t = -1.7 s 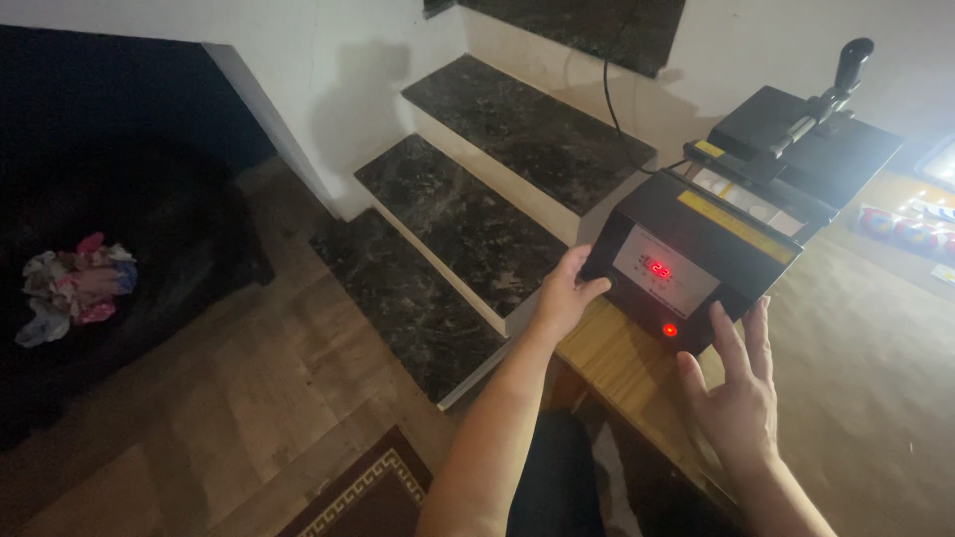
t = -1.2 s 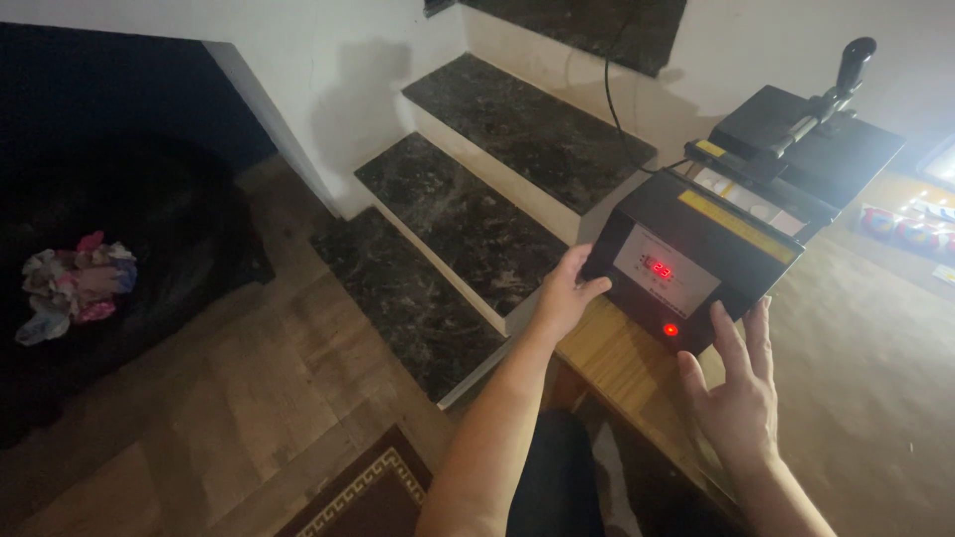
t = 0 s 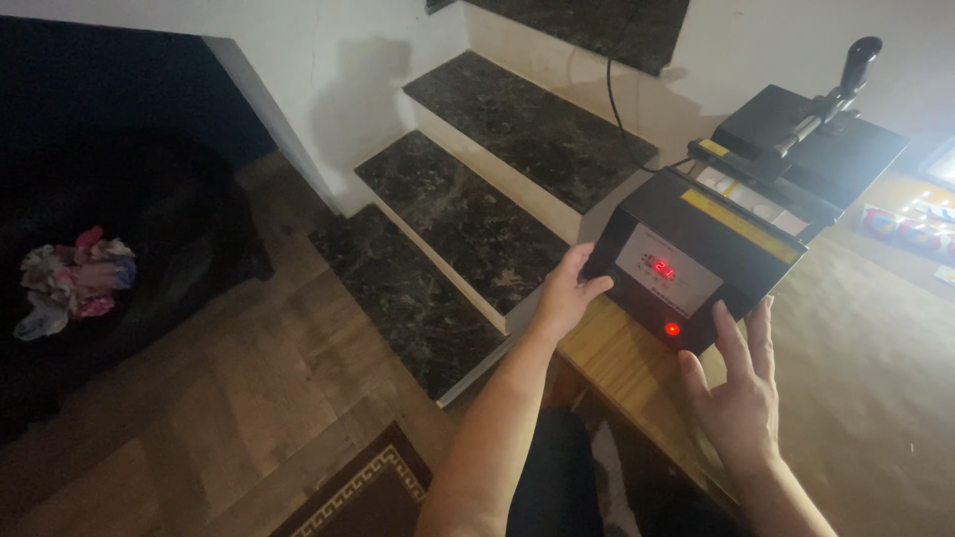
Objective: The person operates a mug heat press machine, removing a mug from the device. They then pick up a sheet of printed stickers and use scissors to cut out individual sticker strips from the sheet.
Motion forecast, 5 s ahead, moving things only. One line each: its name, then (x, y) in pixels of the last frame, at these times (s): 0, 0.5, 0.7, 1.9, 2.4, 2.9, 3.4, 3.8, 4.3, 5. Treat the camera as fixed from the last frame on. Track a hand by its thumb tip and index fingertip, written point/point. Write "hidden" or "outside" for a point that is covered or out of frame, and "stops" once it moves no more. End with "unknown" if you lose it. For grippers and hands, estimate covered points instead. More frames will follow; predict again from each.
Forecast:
heat press clamp lever with black grip: (843, 94) (843, 94) (843, 94) (843, 94) (843, 94) (843, 94) (843, 94) (843, 94) (820, 94) (864, 48)
right hand: (688, 359)/(719, 310) (687, 357)/(719, 308) (686, 352)/(721, 305) (666, 337)/(738, 270) (663, 335)/(739, 268) (666, 338)/(739, 271) (661, 352)/(739, 270) (698, 305)/(747, 271) (808, 28)/(821, 63) outside

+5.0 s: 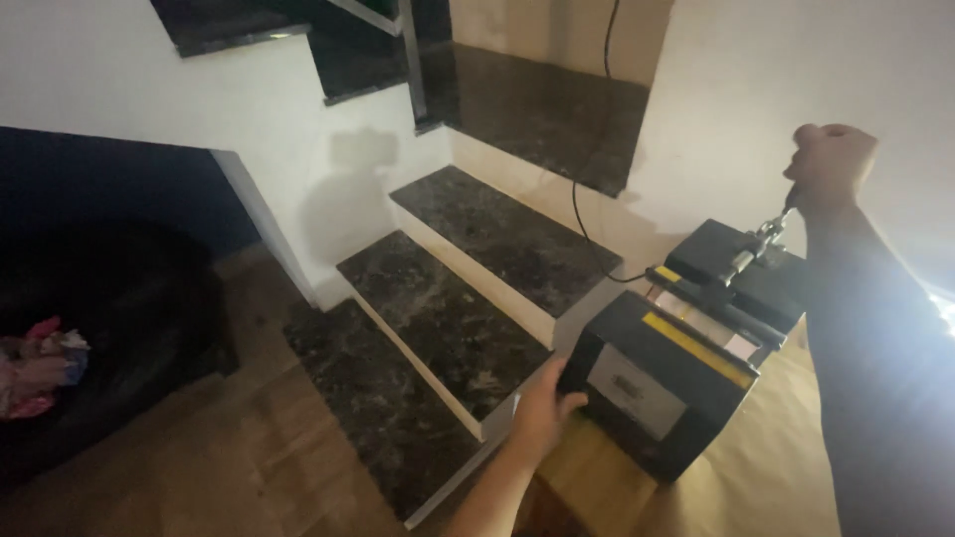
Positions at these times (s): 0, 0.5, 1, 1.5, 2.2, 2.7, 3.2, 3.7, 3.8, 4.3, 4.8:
heat press clamp lever with black grip: (788, 206) (799, 200) (796, 205) (777, 225) stops
left hand: (587, 394)/(573, 362) (586, 395)/(578, 356) (590, 395)/(574, 356) (586, 392)/(572, 353) (579, 397)/(561, 363) (578, 405)/(560, 366) (564, 401)/(545, 364) (564, 398)/(544, 365) stops
right hand: (803, 142)/(798, 145) (795, 169)/(791, 176) (816, 203)/(809, 198) (775, 212)/(772, 225) (815, 214)/(834, 235) (941, 327)/(945, 346) unknown

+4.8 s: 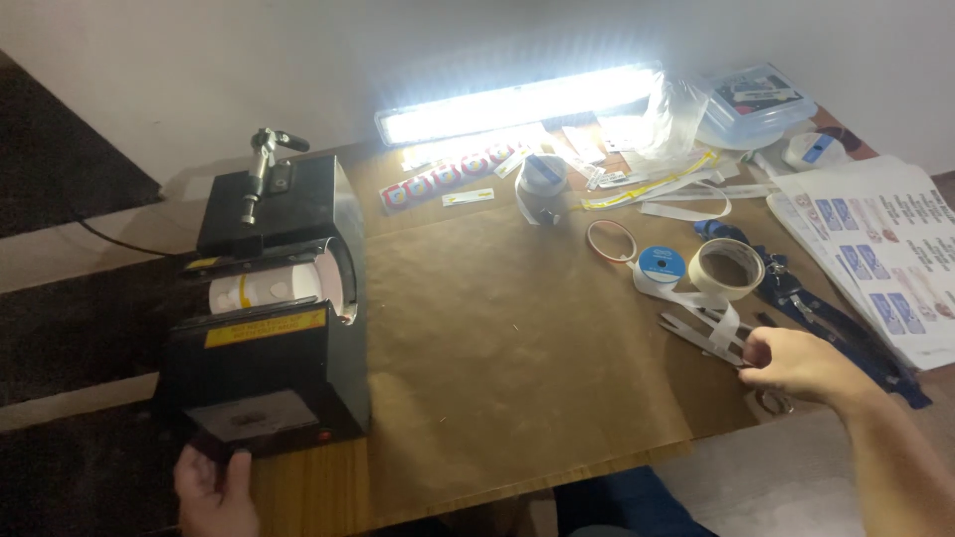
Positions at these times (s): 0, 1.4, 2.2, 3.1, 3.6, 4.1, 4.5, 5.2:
metal scissors: (727, 351) (239, 498) outside (217, 514) (232, 517) (46, 423) (70, 377) (137, 319)
left hand: (238, 454)/(191, 443) (372, 487)/(339, 419) (309, 523)/(306, 517) (296, 511)/(283, 514) outside/(249, 525) outside outside (50, 320)/(59, 324)
right hand: (746, 379)/(752, 369) (356, 422)/(352, 411) (339, 450)/(333, 427) (340, 411)/(334, 397) (375, 413)/(346, 376) (277, 220)/(279, 174) (243, 239)/(243, 167) (243, 238)/(249, 177)

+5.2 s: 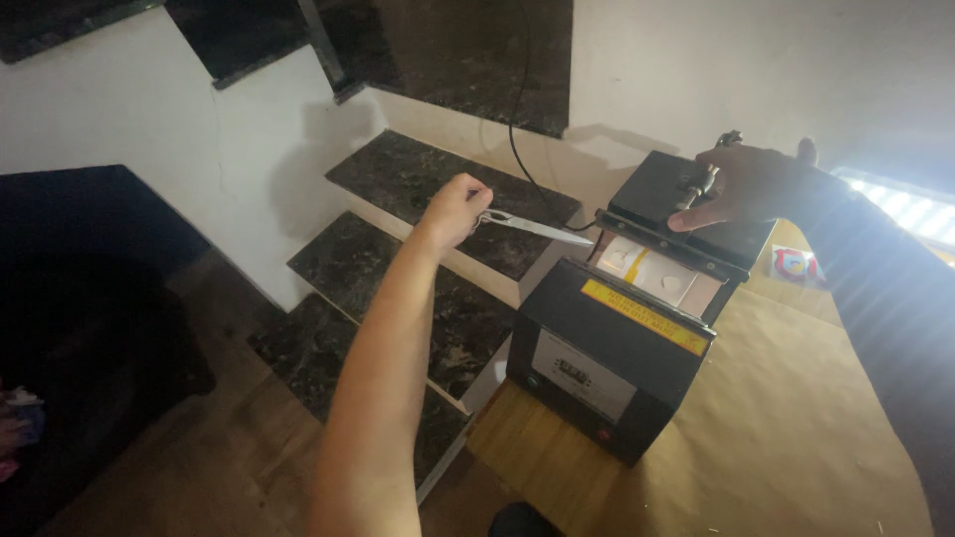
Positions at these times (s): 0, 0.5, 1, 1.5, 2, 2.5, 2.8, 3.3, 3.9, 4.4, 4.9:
metal scissors: (525, 225) (539, 232) (553, 242) (569, 243) (574, 244) (584, 246) (589, 247) stops
mug wrapped in white paper with yellow tape: (648, 272) (648, 272) (648, 272) (648, 272) (648, 273) (655, 277) (661, 279) (669, 282) stops
left hand: (489, 192)/(486, 197) (507, 198)/(506, 205) (528, 208)/(528, 220) (555, 212)/(556, 223) (572, 217)/(573, 227) (581, 217)/(580, 226) (587, 221)/(587, 225) stops
right hand: (666, 222)/(698, 169) (667, 226)/(704, 182) (667, 227)/(704, 190) (667, 226)/(699, 190) (669, 225)/(693, 187) (666, 228)/(699, 182) (659, 231)/(696, 170) (661, 231)/(694, 173) stops

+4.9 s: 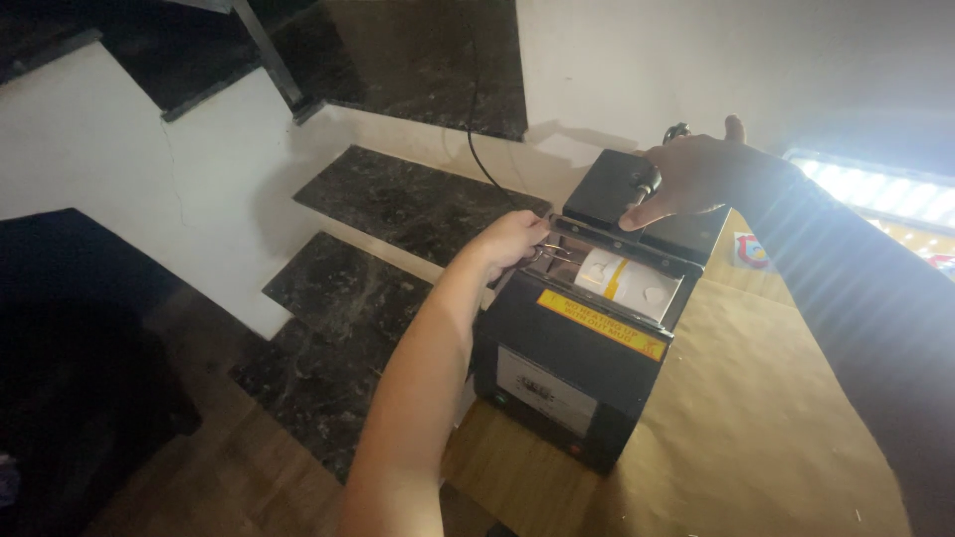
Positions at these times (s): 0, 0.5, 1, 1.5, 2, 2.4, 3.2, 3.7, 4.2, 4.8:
metal scissors: (555, 252) (554, 256) (547, 254) (550, 253) (555, 255) (556, 259) (563, 261) (581, 267) (600, 271) (626, 284)
mug wrapped in white paper with yellow tape: (627, 283) (626, 283) (625, 283) (628, 284) (634, 289) (639, 294) (652, 301) (666, 309) (688, 318) (721, 337)
left hand: (548, 228)/(549, 228) (547, 228)/(545, 229) (540, 225)/(535, 229) (540, 224)/(536, 227) (543, 223)/(537, 227) (541, 226)/(533, 233) (550, 229)/(532, 235) (580, 230)/(554, 232) (603, 235)/(577, 237) (616, 243)/(601, 252)
right hand: (612, 230)/(646, 173) (615, 229)/(645, 174) (607, 230)/(641, 172) (604, 233)/(639, 171) (604, 234)/(644, 174) (607, 233)/(649, 173) (716, 323)/(694, 302) (730, 326)/(711, 305) (751, 333)/(731, 312) (794, 356)/(749, 339)

